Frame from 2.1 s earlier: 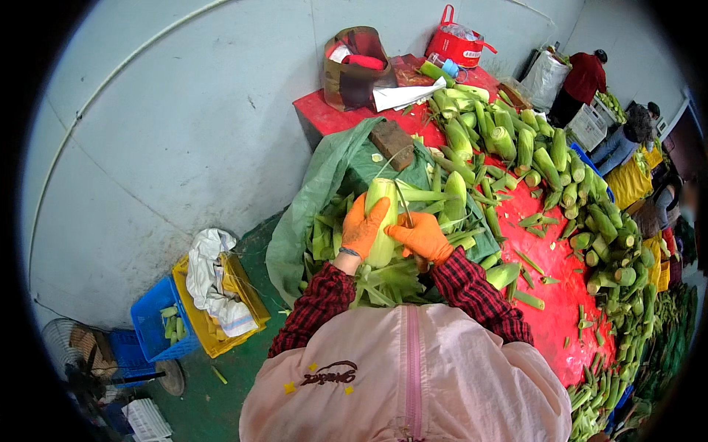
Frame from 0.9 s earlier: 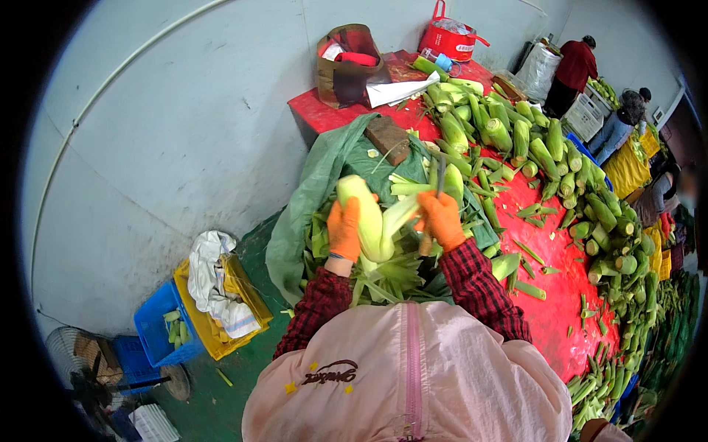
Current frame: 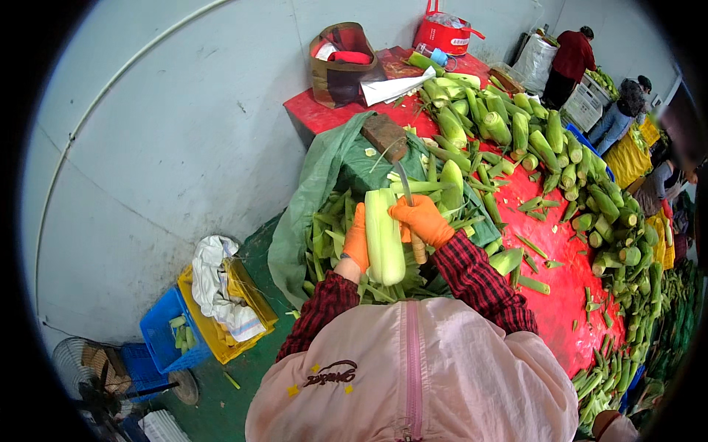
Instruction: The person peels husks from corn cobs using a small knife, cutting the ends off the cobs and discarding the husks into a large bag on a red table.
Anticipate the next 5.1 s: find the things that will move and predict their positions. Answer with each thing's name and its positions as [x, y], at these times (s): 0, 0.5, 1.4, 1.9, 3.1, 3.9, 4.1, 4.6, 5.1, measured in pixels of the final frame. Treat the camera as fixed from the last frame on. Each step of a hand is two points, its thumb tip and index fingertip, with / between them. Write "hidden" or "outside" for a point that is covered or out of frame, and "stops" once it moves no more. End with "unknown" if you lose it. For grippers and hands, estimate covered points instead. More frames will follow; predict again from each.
small knife with wooden handle: [410, 212] [449, 203] [531, 341] [515, 372] hidden hidden [471, 183] [430, 200] [421, 204]
pale green corn cob: [384, 236] [332, 221] [501, 328] hidden hidden hidden hidden hidden hidden
thick ear of corn: [451, 126] [451, 126] [451, 126] [451, 126] [453, 126] [420, 173] [415, 187] [393, 223] [392, 229]
bunch of loose corn husks: hidden hidden [368, 252] [350, 229] [348, 230] hidden hidden hidden hidden
left hand: [355, 203]/[387, 209] [293, 212]/[325, 192] [371, 241]/[368, 228] [367, 242]/[364, 226] [335, 308]/[327, 298] [432, 167]/[417, 138] [434, 196]/[414, 159] [411, 225]/[393, 185] [410, 230]/[393, 192]
right hand: [391, 209]/[397, 217] [436, 190]/[435, 198] [525, 325]/[525, 321] [513, 355]/[509, 357] [460, 132]/[470, 137] [439, 201]/[438, 168] [446, 185]/[439, 186] [416, 204]/[413, 212] [410, 210]/[412, 222]

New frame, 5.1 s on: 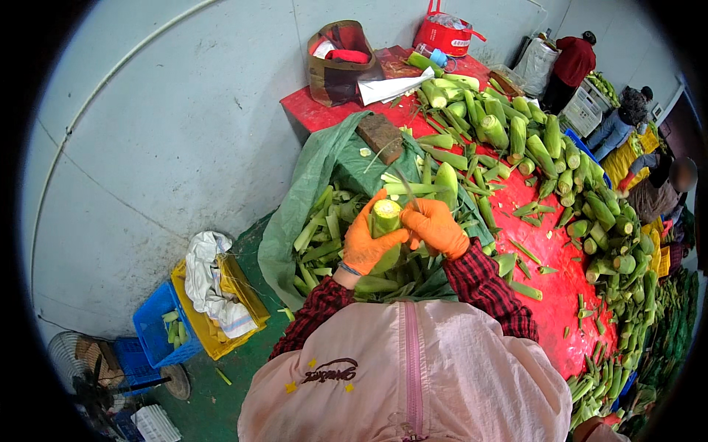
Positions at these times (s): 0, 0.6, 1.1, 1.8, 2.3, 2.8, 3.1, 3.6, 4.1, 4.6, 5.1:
small knife with wooden handle: [415, 208] [442, 227] [399, 193] [399, 210] [416, 199] [400, 201] [395, 205] [408, 208] [456, 222] [385, 208] [429, 199]
thick ear of corn: [385, 232] [348, 209] [361, 221] [361, 209] [341, 204] [369, 220] [368, 219] [377, 222] [318, 207] [362, 232] [330, 223]
left hand: [403, 234]/[388, 194] [327, 184]/[347, 180] [358, 200]/[365, 177] [365, 192]/[359, 177] [323, 177]/[328, 165] [369, 200]/[374, 182] [366, 196]/[371, 180] [372, 200]/[368, 186] [294, 193]/[306, 185] [347, 212]/[358, 200] [294, 205]/[317, 190]
right hand: [404, 213]/[405, 225] [426, 225]/[423, 237] [376, 203]/[380, 198] [389, 202]/[387, 206] [389, 206]/[400, 191] [384, 203]/[382, 204] [376, 213]/[382, 210] [391, 206]/[390, 204] [442, 209]/[440, 211] [365, 215]/[376, 217] [410, 193]/[412, 201]

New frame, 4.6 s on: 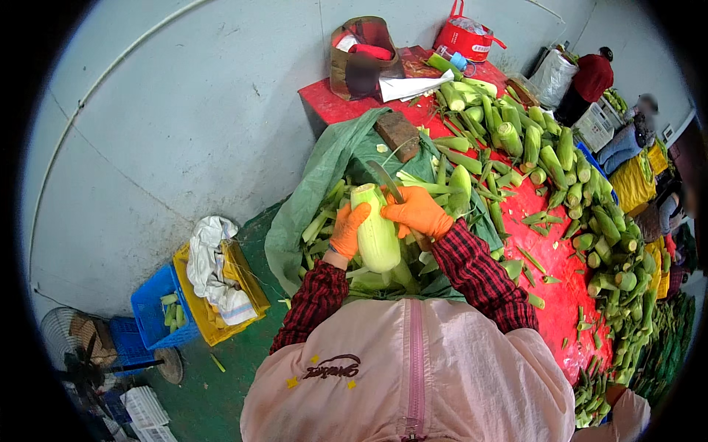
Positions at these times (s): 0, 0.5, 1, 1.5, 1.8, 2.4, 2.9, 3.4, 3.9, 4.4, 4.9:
small knife with wooden handle: [400, 204] [444, 199] [441, 205] [454, 200] [487, 227] [537, 361] [543, 210] [537, 173] [512, 188] [465, 201] [453, 203]
thick ear of corn: [375, 228] [342, 216] [292, 206] [411, 205] [440, 228] hidden hidden hidden hidden hidden hidden
green ear of corn: [532, 148] [532, 148] [532, 148] [532, 148] [532, 148] [532, 148] [532, 148] [535, 147] [479, 177] [433, 202] [416, 202]
left hand: [362, 206]/[372, 195] [309, 195]/[331, 182] [271, 190]/[280, 186] [393, 241]/[387, 185] [402, 251]/[407, 244] [380, 225]/[376, 205] [339, 253]/[336, 243] [343, 263]/[337, 249] [478, 205]/[469, 164] [440, 221]/[422, 174] [430, 220]/[409, 176]
right hand: [380, 210]/[391, 213] [426, 192]/[427, 200] [425, 198]/[427, 198] [436, 183]/[428, 175] [485, 208]/[465, 200] [534, 342]/[529, 341] [540, 194]/[531, 197] [531, 159]/[525, 169] [497, 184]/[487, 180] [447, 198]/[449, 215] [438, 199]/[434, 213]

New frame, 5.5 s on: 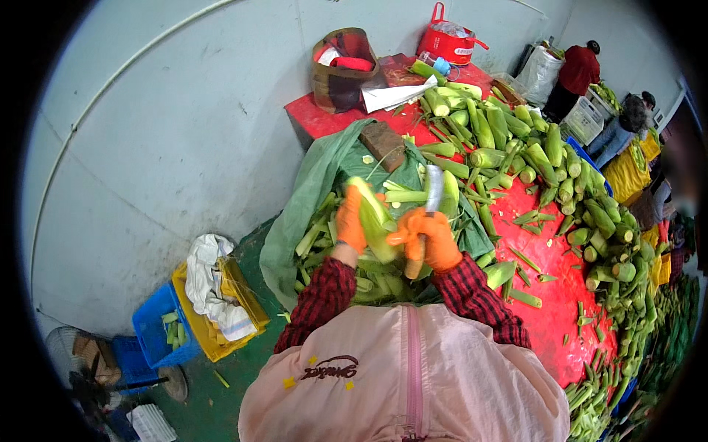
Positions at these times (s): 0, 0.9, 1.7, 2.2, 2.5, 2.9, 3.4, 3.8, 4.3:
small knife with wooden handle: [426, 221] [410, 217] [430, 207] [411, 208] [407, 212] [506, 258] [546, 312] [497, 176] [493, 170]
green ear of corn: [372, 219] [376, 238] [356, 240] [341, 234] [376, 223] [467, 262] hidden hidden hidden
left hand: [349, 189]/[369, 187] [370, 213]/[378, 200] [336, 216]/[353, 214] [330, 217]/[327, 203] [359, 228]/[331, 196] [342, 223]/[333, 210] [371, 221]/[371, 215] [349, 251]/[348, 243] [346, 243]/[341, 233]
right hand: [415, 220]/[409, 231] [394, 217]/[395, 220] [414, 204]/[418, 212] [384, 208]/[392, 196] [381, 212]/[379, 182] [484, 261]/[486, 230] [546, 291]/[537, 289] [493, 160]/[487, 174] [483, 159]/[480, 163]

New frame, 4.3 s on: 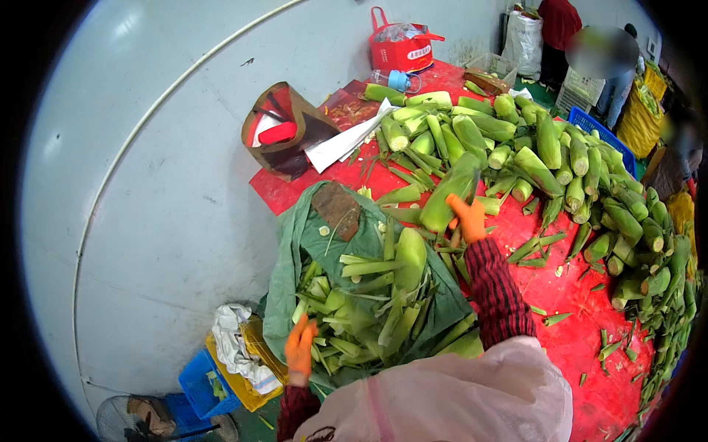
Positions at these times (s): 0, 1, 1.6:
small knife with wooden handle: [467, 208] [360, 324] [401, 328]
plump green ear of corn: [450, 193] [332, 330] [302, 316]
left hand: [311, 328]/[308, 316] [353, 337]/[329, 299] [261, 307]/[274, 287]
right hand: [450, 199]/[452, 201] [342, 331]/[350, 338] [397, 317]/[387, 318]

